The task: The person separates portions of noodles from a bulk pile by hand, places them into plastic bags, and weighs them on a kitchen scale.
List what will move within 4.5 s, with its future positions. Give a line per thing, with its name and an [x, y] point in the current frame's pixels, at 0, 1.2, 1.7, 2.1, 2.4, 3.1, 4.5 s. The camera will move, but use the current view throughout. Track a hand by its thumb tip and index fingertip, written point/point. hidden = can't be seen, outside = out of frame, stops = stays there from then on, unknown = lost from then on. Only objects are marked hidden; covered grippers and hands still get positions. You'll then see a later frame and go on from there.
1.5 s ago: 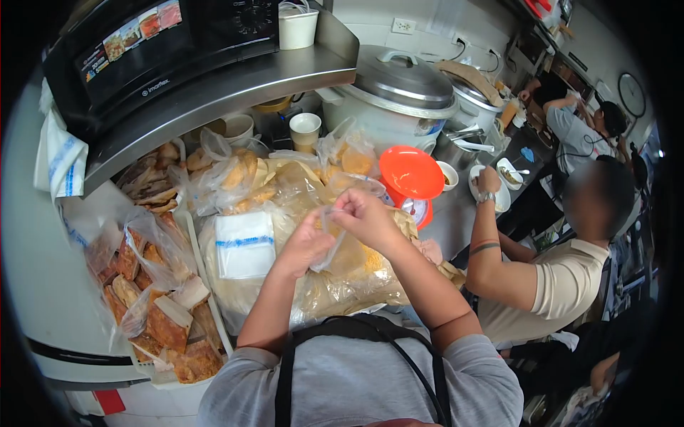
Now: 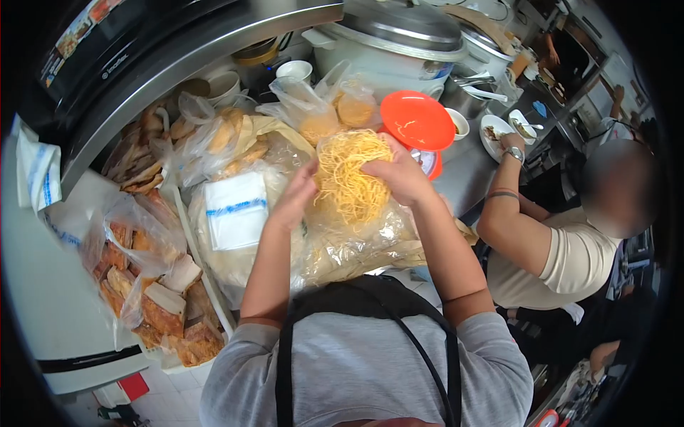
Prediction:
large bunch of yellow noodles: [352, 176] [340, 184] [348, 207] [352, 201] [369, 206] [316, 191] [427, 120]
left hand: [312, 177]/[315, 164] [332, 202]/[337, 179] [303, 188]/[302, 176] [289, 186]/[290, 185] [325, 197]/[325, 172] [279, 156]/[287, 145] [329, 176]/[334, 164]
right hand: [359, 169]/[356, 145] [338, 189]/[342, 161] [390, 213]/[387, 202] [403, 170]/[401, 167] [378, 140]/[375, 142] [355, 206]/[356, 191] [435, 52]/[416, 36]

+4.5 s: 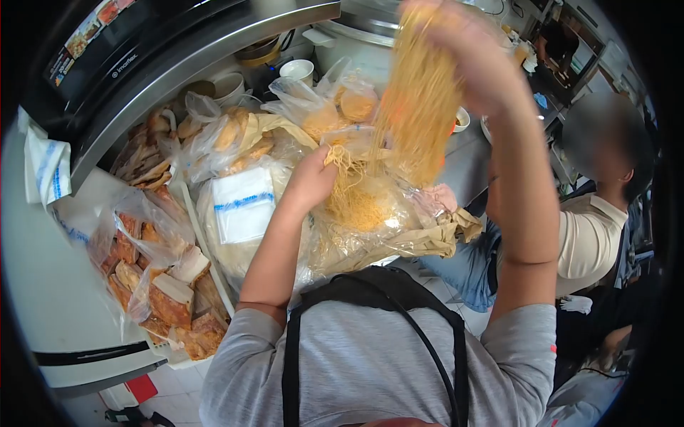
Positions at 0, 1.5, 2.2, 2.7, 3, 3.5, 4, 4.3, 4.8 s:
large bunch of yellow noodles: [419, 96] hidden [421, 110] stops
small handful of yellow noodles: [351, 192] hidden [357, 204] [350, 197] [346, 191] [367, 137] [446, 45] [440, 76] [438, 104]

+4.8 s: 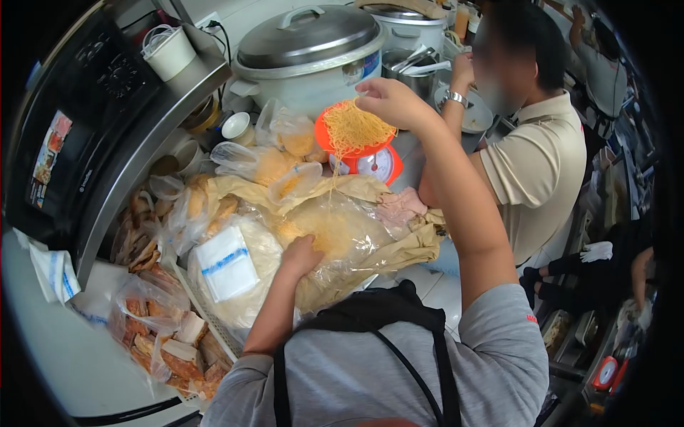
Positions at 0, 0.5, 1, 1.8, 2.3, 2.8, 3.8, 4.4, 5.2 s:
left hand: [320, 253]/[311, 238] [352, 170]/[332, 154] [326, 185]/[327, 193] [319, 175]/[318, 175] [243, 235]/[235, 227] [252, 267]/[230, 257] [235, 277]/[216, 271] stops
right hand: [360, 106]/[362, 93] [386, 211]/[391, 200] [358, 210]/[361, 190] [323, 177]/[319, 176] [329, 95]/[333, 90] [397, 182]/[399, 177] [397, 214]/[397, 204] [397, 208]/[395, 201] [399, 210]/[399, 207]

